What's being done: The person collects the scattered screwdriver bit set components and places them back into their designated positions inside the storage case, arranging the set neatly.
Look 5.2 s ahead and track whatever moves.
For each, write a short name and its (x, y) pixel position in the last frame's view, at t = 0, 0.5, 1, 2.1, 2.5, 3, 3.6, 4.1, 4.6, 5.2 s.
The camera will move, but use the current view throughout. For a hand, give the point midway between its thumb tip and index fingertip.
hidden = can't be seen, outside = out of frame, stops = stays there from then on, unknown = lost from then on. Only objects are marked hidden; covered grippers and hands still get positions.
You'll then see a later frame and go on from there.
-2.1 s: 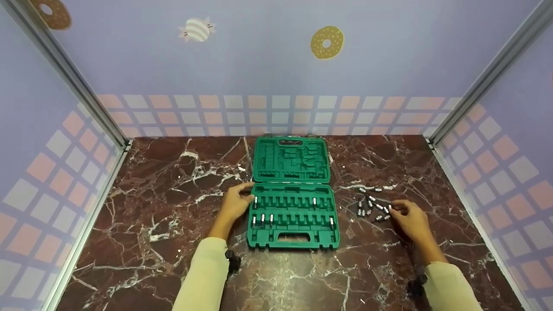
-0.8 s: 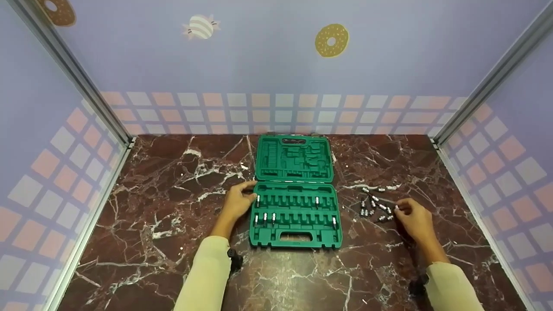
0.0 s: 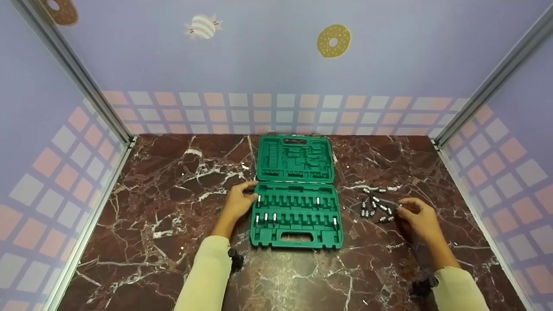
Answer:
silver socket with dark bit: (399, 206) (388, 205) (377, 207) (329, 208) (311, 212) (295, 215) (284, 217) stops
right hand: (395, 201) (384, 200) (372, 202) (326, 203) (307, 207) (292, 211) (280, 212) stops

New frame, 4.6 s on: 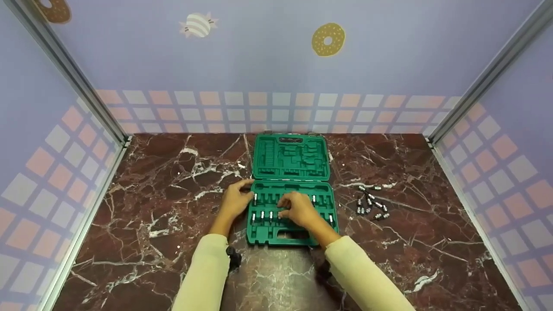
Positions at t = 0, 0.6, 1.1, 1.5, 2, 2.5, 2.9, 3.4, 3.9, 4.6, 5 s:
right hand: (275, 207) (275, 207) (276, 210) (275, 208) (275, 206) (278, 205) (289, 203) (310, 198) (342, 196) (372, 188) (377, 185)

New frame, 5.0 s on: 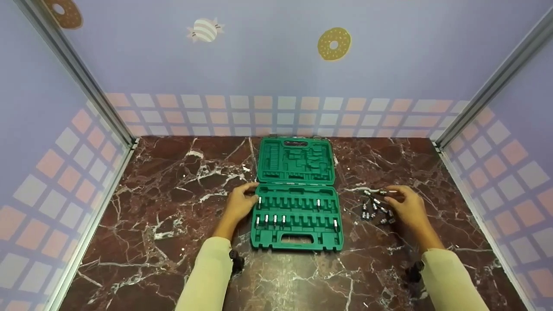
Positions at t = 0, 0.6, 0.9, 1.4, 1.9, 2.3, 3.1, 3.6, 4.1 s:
silver socket with dark bit: (382, 193) (382, 193) (382, 193) (382, 192) (384, 193) (387, 194) (371, 203) (353, 207) (333, 211)
right hand: (383, 189) (380, 187) (379, 189) (379, 190) (380, 189) (384, 190) (366, 199) (349, 203) (330, 207)

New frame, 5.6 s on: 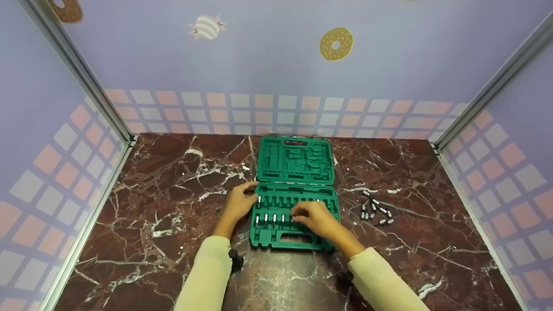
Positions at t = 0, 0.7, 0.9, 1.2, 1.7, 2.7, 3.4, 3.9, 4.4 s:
right hand: (289, 214) (287, 211) (288, 211) (287, 210) (288, 210) (317, 204) (348, 206) (372, 209) (383, 215)

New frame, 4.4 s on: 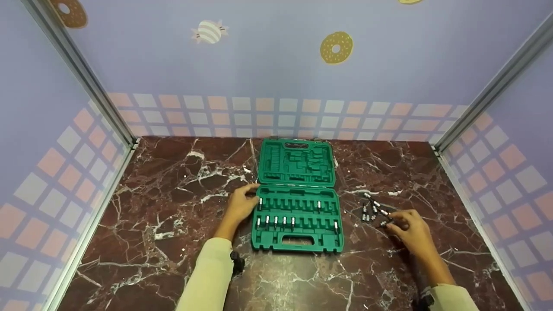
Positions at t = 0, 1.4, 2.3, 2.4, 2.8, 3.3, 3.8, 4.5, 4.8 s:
silver socket with dark bit: (390, 225) (391, 227) (389, 227) (387, 226) (375, 225) (360, 224) (341, 222) (319, 222) (310, 221)
right hand: (385, 217) (386, 224) (384, 223) (381, 223) (370, 221) (355, 221) (336, 219) (314, 219) (307, 218)

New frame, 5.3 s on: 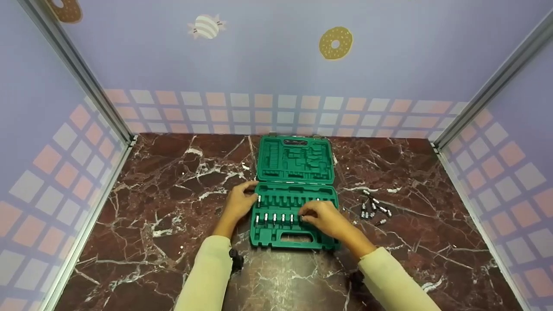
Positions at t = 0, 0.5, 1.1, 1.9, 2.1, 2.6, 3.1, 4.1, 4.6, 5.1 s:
right hand: (297, 214) (295, 213) (296, 211) (297, 209) (301, 206) (321, 203) (348, 205) (380, 212) (378, 217) (377, 218)

